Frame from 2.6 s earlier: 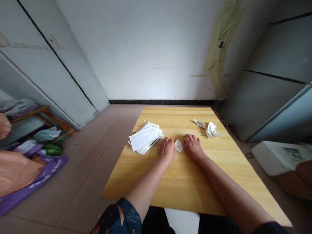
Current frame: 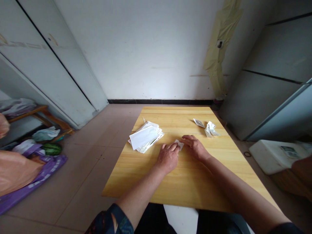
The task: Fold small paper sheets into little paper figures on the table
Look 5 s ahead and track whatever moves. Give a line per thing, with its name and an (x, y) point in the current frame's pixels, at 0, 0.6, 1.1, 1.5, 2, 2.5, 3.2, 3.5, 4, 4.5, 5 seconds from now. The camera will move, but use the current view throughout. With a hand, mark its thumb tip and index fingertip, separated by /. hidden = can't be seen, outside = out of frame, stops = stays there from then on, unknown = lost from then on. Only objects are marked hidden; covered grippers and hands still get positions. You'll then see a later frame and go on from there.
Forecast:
left hand: (177, 154)/(182, 148) (177, 154)/(180, 150) (176, 154)/(180, 149) (176, 154)/(180, 148) (176, 155)/(177, 150) (172, 153)/(176, 143) (170, 153)/(175, 144) (171, 151)/(173, 142) (172, 151)/(172, 144) (173, 148)/(176, 147) (178, 145)/(181, 143)
right hand: (186, 144)/(179, 142) (180, 149)/(177, 146) (186, 147)/(182, 146) (183, 148)/(178, 145) (186, 147)/(182, 146) (182, 149)/(175, 147) (175, 154)/(174, 147) (179, 147)/(176, 141) (180, 149)/(176, 143) (179, 149)/(179, 149) (179, 147)/(178, 148)

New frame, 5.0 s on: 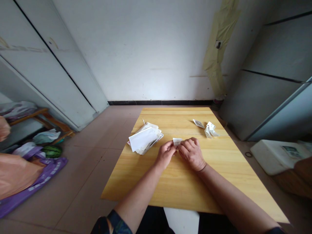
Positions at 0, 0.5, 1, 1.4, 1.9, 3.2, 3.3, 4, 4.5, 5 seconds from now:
small folded white paper: (177, 142) (178, 150) (179, 144) (181, 145) (181, 148) (179, 146) stops
left hand: (178, 145)/(180, 144) (175, 150)/(179, 149) (175, 149)/(176, 142) (178, 147)/(180, 147) (175, 149)/(178, 150) (173, 146)/(176, 142) (173, 146)/(176, 143) (173, 145)/(176, 146) (174, 144)/(174, 146) (172, 148)/(177, 146)
right hand: (179, 148)/(177, 149) (182, 145)/(181, 140) (183, 145)/(184, 141) (183, 144)/(184, 141) (186, 151)/(181, 149) (185, 145)/(182, 145) (185, 146)/(183, 146) (183, 148)/(181, 149) (183, 148)/(181, 150) (183, 149)/(181, 151)

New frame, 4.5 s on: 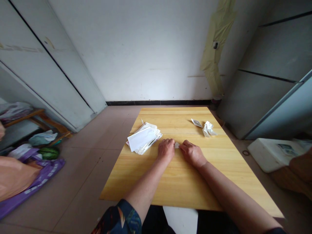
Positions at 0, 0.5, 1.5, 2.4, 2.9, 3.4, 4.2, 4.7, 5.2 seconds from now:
left hand: (173, 143)/(173, 145) (170, 147)/(175, 145) (176, 157)/(180, 152) (176, 156)/(181, 152) (176, 156)/(181, 153) (176, 157)/(180, 152) (181, 159)/(181, 144) stops
right hand: (181, 147)/(179, 149) (182, 148)/(180, 150) (188, 150)/(182, 149) (183, 151)/(180, 151) (183, 151)/(177, 147) (182, 151)/(179, 149) (182, 153)/(178, 147) (183, 153)/(179, 148) (184, 152)/(181, 150)

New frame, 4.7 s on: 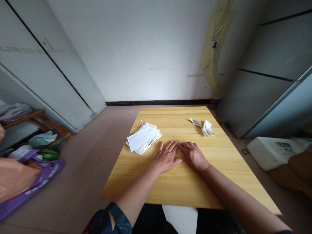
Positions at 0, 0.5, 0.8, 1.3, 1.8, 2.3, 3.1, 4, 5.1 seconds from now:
small folded white paper: (178, 146) (179, 146) (179, 146) (173, 142) (174, 139) (176, 137) (172, 139) (173, 139) (175, 140)
left hand: (181, 160)/(180, 144) (181, 161)/(179, 145) (179, 159)/(179, 144) (172, 153)/(173, 139) (169, 143)/(169, 135) (175, 139)/(173, 139) (171, 140)/(170, 141) (173, 140)/(172, 138) (174, 141)/(173, 140)
right hand: (183, 152)/(179, 147) (184, 151)/(181, 149) (185, 149)/(181, 146) (179, 146)/(177, 138) (179, 139)/(177, 139) (180, 141)/(175, 140) (177, 143)/(173, 143) (177, 142)/(177, 139) (177, 141)/(177, 139)

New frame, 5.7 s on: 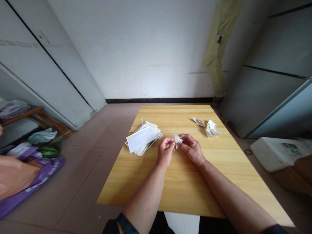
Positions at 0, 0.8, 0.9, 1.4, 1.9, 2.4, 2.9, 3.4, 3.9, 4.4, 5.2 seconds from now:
right hand: (178, 144)/(180, 137) (180, 142)/(181, 136) (180, 142)/(181, 137) (182, 141)/(181, 137) (182, 141)/(181, 137) (182, 142)/(180, 139) (182, 141)/(180, 138) (181, 141)/(181, 139) (180, 143)/(178, 140) (177, 146)/(175, 143) (183, 142)/(179, 143)

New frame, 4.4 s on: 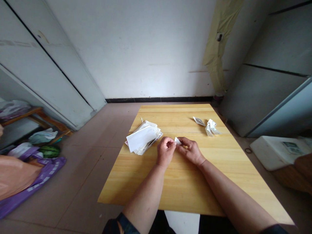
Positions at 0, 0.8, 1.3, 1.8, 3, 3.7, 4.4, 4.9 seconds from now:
left hand: (174, 143)/(173, 145) (176, 143)/(174, 144) (177, 144)/(173, 143) (178, 146)/(176, 142) (180, 147)/(177, 148) (180, 147)/(178, 147) (178, 145)/(173, 138) (178, 145)/(174, 137)
right hand: (177, 146)/(174, 142) (182, 141)/(178, 142) (181, 144)/(177, 142) (182, 145)/(181, 143) (181, 150)/(183, 146) (180, 147)/(178, 145) (179, 146)/(181, 140) (179, 144)/(180, 144)

